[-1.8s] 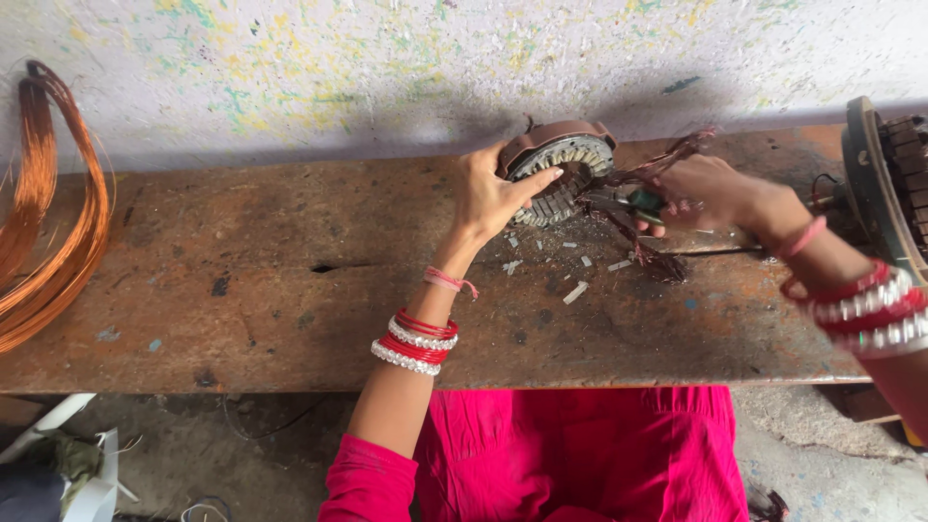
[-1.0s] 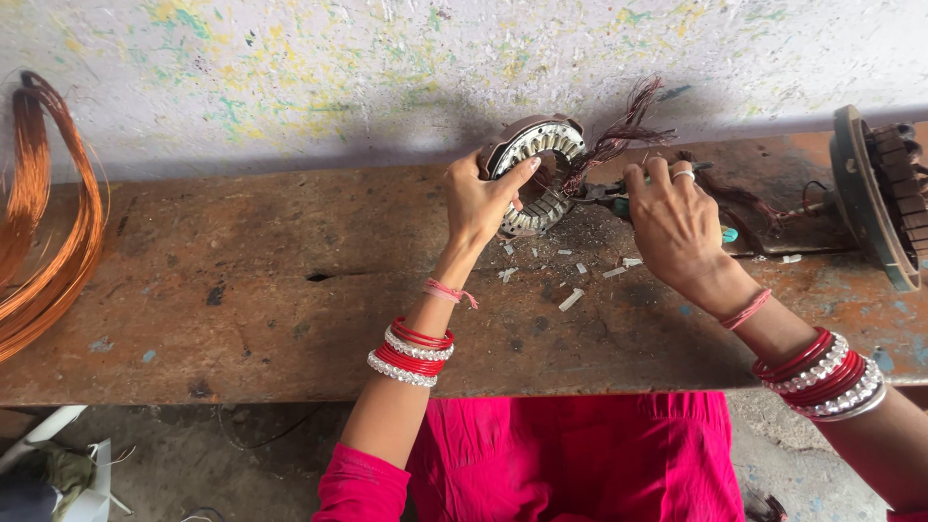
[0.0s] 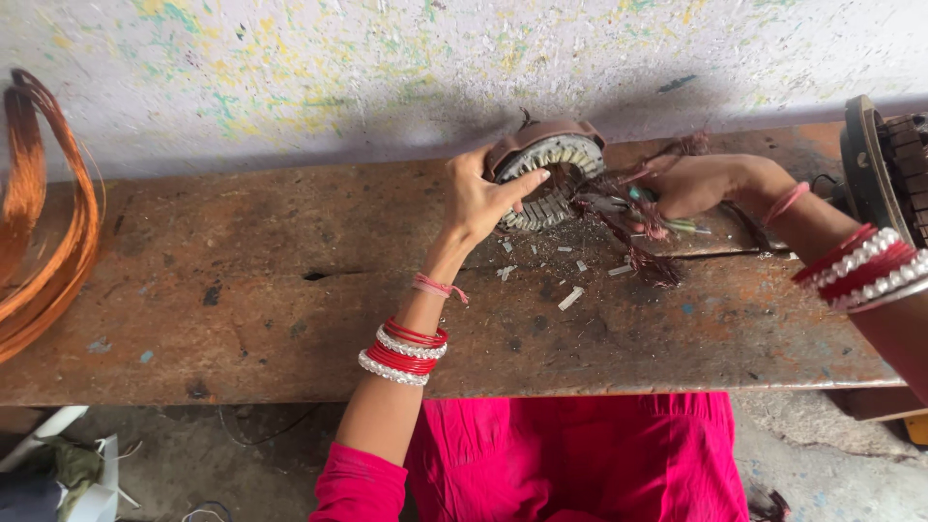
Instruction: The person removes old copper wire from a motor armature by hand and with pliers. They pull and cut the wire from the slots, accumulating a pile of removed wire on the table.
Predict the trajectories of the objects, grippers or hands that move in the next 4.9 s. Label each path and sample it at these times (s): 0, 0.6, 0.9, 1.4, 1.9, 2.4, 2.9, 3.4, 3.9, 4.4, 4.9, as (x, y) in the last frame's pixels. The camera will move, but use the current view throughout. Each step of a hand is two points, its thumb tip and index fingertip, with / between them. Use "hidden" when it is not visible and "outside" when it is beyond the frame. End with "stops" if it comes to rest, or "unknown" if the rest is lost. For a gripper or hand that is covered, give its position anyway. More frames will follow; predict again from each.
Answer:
green-handled cutting pliers: (645, 206) (650, 266) (645, 275) stops
bundle of old dark copper wire: (645, 171) (621, 135) (628, 136) (653, 120) (614, 189) (690, 236) (801, 157) (782, 195) (767, 226) (743, 209) (718, 192)
loose strands of old dark copper wire: (747, 220) (747, 220) (747, 220) (747, 220) (747, 220) (747, 220) (747, 220) (747, 220) (747, 220) (747, 220) (698, 188)
left hand: (540, 173)/(528, 157) (527, 153)/(519, 154) (533, 156)/(523, 155) (538, 153)/(528, 155) (551, 159)/(534, 149) (543, 157)/(526, 147) (551, 164)/(537, 151) stops
right hand: (634, 224)/(612, 222) (641, 271)/(652, 235) (639, 263)/(629, 229) (593, 186)/(598, 113) (590, 204)/(618, 191) (628, 239)/(646, 256) (781, 151)/(800, 159) (700, 211)/(745, 145) (600, 195)/(605, 185) (675, 185)/(730, 127) (697, 213)/(722, 188)

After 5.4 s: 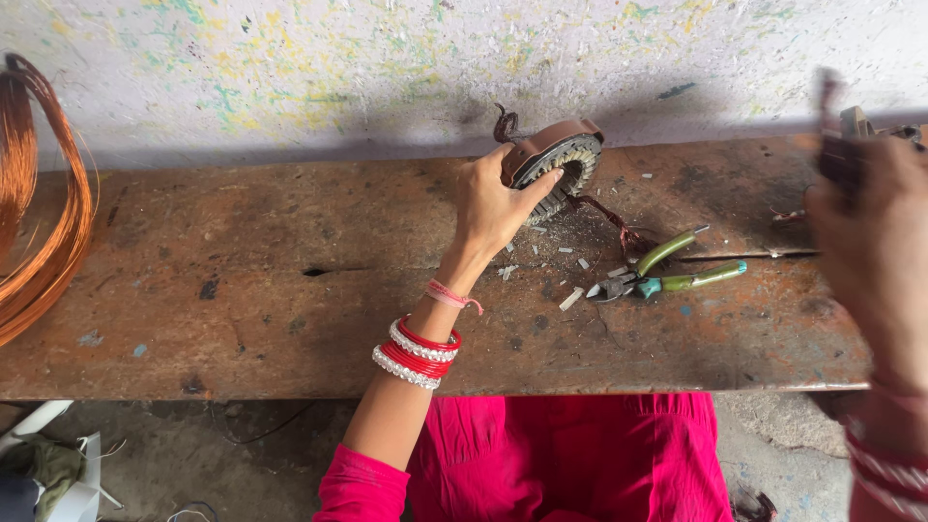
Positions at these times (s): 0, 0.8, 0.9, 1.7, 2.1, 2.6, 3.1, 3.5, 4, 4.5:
bundle of old dark copper wire: (838, 152) (778, 463) (742, 454) stops
loose strands of old dark copper wire: (838, 152) (778, 463) (742, 454) stops
left hand: (554, 174)/(540, 161) (548, 174)/(535, 166) (548, 172)/(535, 166) (541, 156)/(532, 170) (545, 162)/(536, 177) (540, 166)/(535, 184) (539, 174)/(531, 192) (536, 173)/(529, 195) (541, 175)/(533, 199) (550, 181)/(541, 206)
right hand: (813, 198)/(829, 195) (724, 459)/(774, 449) (720, 462)/(793, 414) (557, 249)/(542, 220) (661, 176)/(658, 169) (566, 212)/(627, 114) (607, 201)/(608, 199) (589, 213)/(610, 192) (570, 218)/(583, 200) (573, 214)/(581, 208)

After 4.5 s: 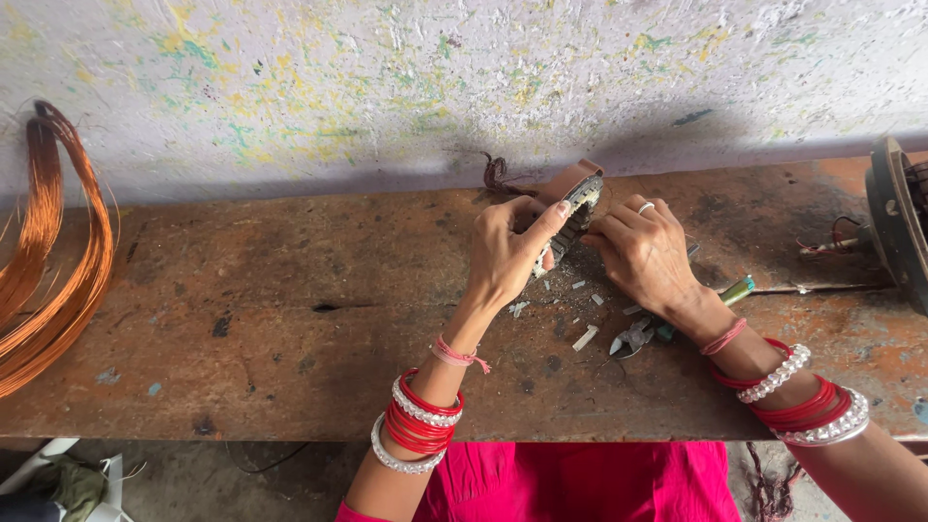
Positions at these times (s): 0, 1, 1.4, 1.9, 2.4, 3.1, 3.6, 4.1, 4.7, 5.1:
round metal motor stator: (563, 215) (562, 215) (561, 214) (551, 215) (530, 211) (527, 211) (533, 211) (569, 221) stops
left hand: (562, 210)/(554, 233) (559, 209)/(552, 233) (559, 208)/(551, 231) (550, 203)/(519, 174) (510, 182)/(507, 182) (506, 181)/(504, 188) (511, 177)/(512, 163) (570, 237)/(546, 205) (493, 203)/(494, 177) (540, 262)/(542, 180)
right hand: (587, 240)/(596, 233) (590, 241)/(595, 234) (583, 237)/(589, 229) (545, 306)/(574, 260) (606, 250)/(616, 224) (637, 222)/(640, 206) (619, 235)/(633, 199) (547, 298)/(600, 211) (608, 244)/(605, 191) (619, 209)/(614, 159)

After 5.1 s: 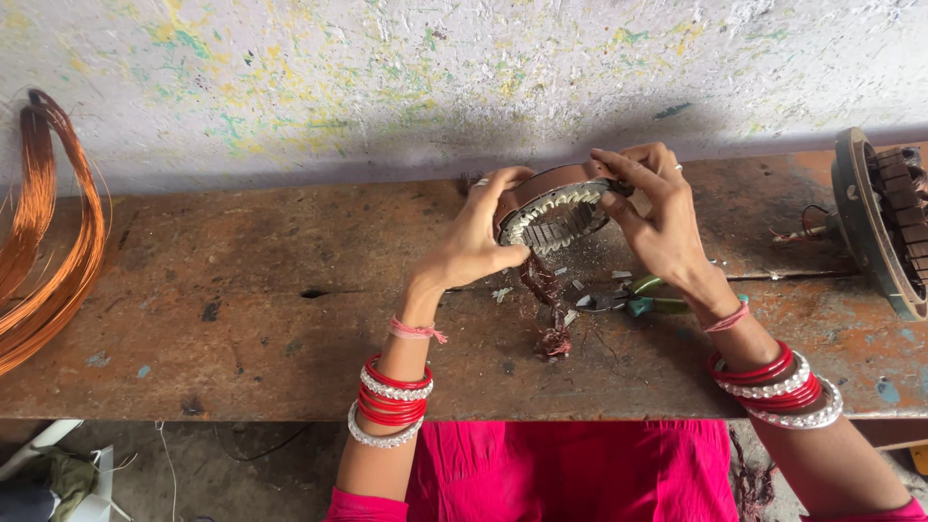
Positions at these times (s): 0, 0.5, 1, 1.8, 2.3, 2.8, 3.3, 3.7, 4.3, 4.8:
left hand: (527, 254)/(529, 173) (549, 213)/(533, 174) (546, 211)/(540, 191) (551, 212)/(542, 195) (547, 206)/(539, 213) (538, 200)/(526, 201) stops
right hand: (604, 201)/(599, 152) (560, 260)/(559, 256) (525, 285)/(542, 247) (605, 239)/(609, 219) (527, 292)/(562, 272) (531, 271)/(546, 266) (550, 250)/(553, 268) (542, 275)/(542, 271) (543, 258)/(540, 251) (551, 261)/(545, 257)

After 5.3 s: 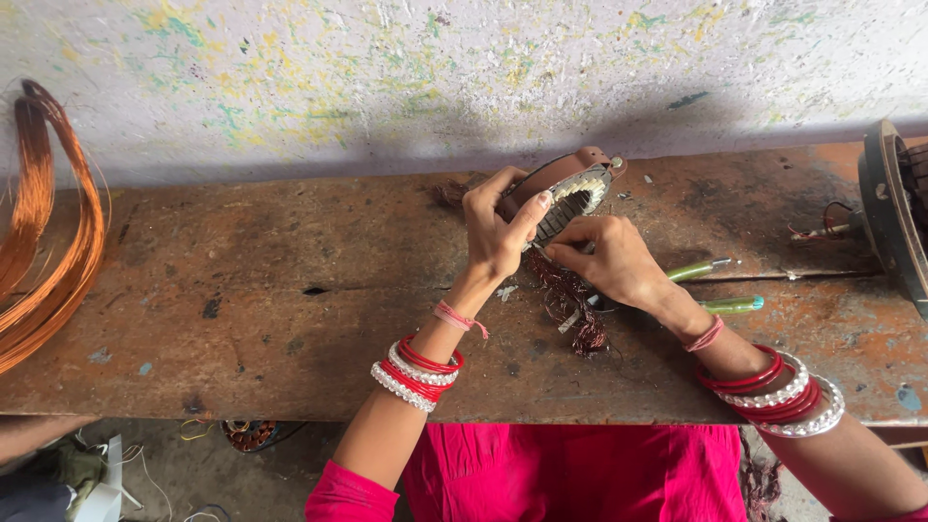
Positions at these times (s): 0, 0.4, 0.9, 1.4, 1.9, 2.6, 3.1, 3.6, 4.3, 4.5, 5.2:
left hand: (545, 194)/(539, 198) (543, 191)/(539, 197) (548, 189)/(543, 194) (548, 189)/(543, 194) (548, 189)/(546, 194) (548, 191)/(545, 194) (547, 192)/(544, 197) (552, 195)/(549, 198) (527, 182)/(533, 188) (527, 179)/(535, 187) (534, 178)/(541, 186)
right hand: (550, 253)/(552, 242) (575, 245)/(573, 245) (643, 205)/(635, 200) (552, 252)/(550, 241) (581, 245)/(577, 237) (576, 239)/(584, 234) (541, 259)/(548, 250) (551, 243)/(552, 234) (547, 243)/(552, 234) (546, 237)/(547, 232) (545, 233)/(549, 227)

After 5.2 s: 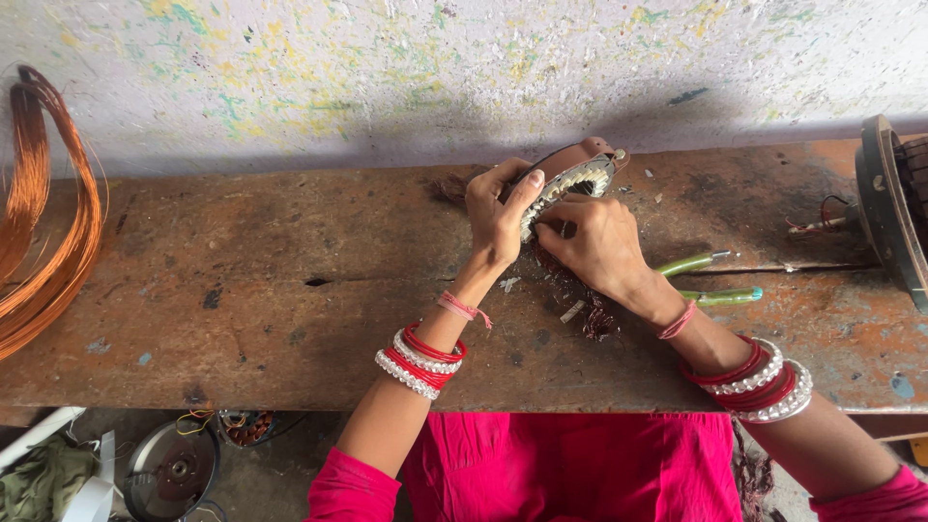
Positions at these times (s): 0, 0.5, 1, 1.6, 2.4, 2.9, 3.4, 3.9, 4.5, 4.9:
right hand: (544, 228)/(548, 222) (542, 222)/(552, 219) (540, 225)/(554, 224) (543, 216)/(558, 219) (558, 199)/(565, 207) (541, 211)/(547, 222) (542, 214)/(551, 215) (573, 245)/(572, 246) (549, 245)/(547, 239) (546, 252)/(553, 251)

